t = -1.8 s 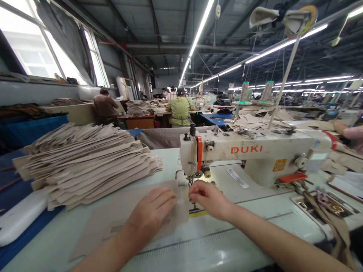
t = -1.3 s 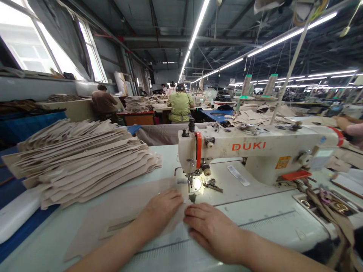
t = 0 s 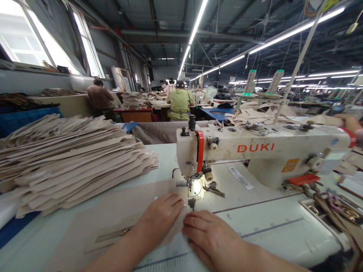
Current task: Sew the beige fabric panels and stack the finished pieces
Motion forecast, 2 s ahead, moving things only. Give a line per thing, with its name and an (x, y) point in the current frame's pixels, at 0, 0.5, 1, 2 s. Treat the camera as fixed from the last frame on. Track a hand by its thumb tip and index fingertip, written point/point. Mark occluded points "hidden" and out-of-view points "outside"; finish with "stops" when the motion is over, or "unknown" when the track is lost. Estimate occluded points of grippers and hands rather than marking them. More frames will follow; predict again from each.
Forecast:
beige fabric panel with zipper: (124, 227) (126, 224) (133, 218) (140, 213)
small white label: (184, 204) (171, 200) (171, 194) (174, 191)
left hand: (175, 205)/(182, 210) (177, 212)/(184, 208) (183, 209)/(189, 197) (185, 202)/(191, 193)
right hand: (189, 246)/(180, 238) (190, 213)/(188, 212) (193, 203)/(190, 202) (195, 197)/(194, 200)

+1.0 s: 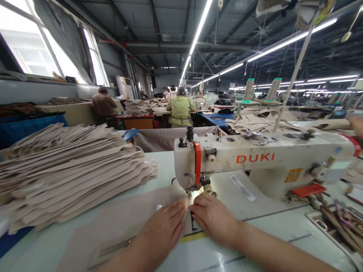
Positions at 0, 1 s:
beige fabric panel with zipper: (129, 233) (137, 227)
left hand: (182, 222)/(189, 209) (185, 214)/(191, 204)
right hand: (193, 216)/(190, 215) (195, 209)/(194, 212)

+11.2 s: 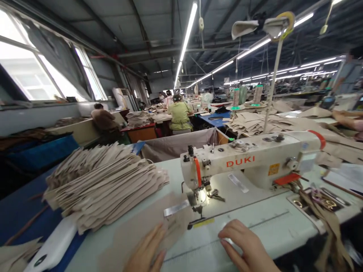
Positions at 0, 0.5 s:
beige fabric panel with zipper: (152, 234) (139, 239)
left hand: (161, 245)/(168, 224) (179, 232)/(183, 215)
right hand: (226, 242)/(220, 244) (218, 243)/(210, 242)

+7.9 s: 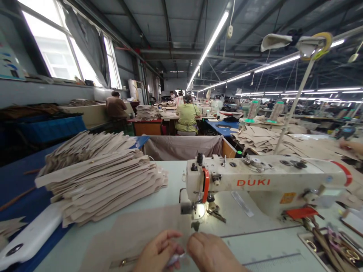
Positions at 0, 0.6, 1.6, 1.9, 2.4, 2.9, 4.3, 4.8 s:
beige fabric panel with zipper: (136, 242) (136, 242) (136, 242) (139, 240) (141, 237) (143, 234) (140, 244) (149, 234)
small white label: (177, 258) (175, 248) (181, 234) (182, 233) (188, 225) (189, 229) (175, 227) (180, 217)
left hand: (180, 242)/(181, 239) (178, 242)/(176, 241) (169, 235)/(180, 237) (169, 234)/(180, 238) (175, 230)/(187, 229) (175, 231)/(188, 229) (182, 244)/(191, 230) (190, 230)/(195, 219)
right hand: (188, 251)/(190, 257) (188, 246)/(188, 248) (185, 252)/(184, 241) outside/(180, 252) outside/(181, 250) (179, 267)/(181, 254) (193, 237)/(193, 237) (199, 224)/(197, 225)

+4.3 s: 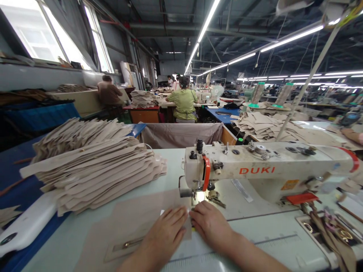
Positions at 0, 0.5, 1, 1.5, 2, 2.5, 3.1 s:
beige fabric panel with zipper: (139, 230) (148, 221) (150, 215) (150, 216) (149, 216) (152, 210) (136, 231)
small white label: (175, 213) (180, 204) (181, 199) (181, 200) (181, 199) (181, 194) (175, 211)
left hand: (182, 228)/(190, 215) (189, 215)/(194, 205) (190, 211)/(197, 201) (191, 211)/(197, 201) (190, 210)/(197, 201) (190, 204)/(196, 197) (180, 225)/(189, 210)
right hand: (193, 221)/(192, 222) (198, 209)/(197, 211) (198, 204)/(196, 207) (198, 205)/(196, 208) (198, 206)/(197, 209) (198, 206)/(198, 211) (199, 210)/(196, 213)

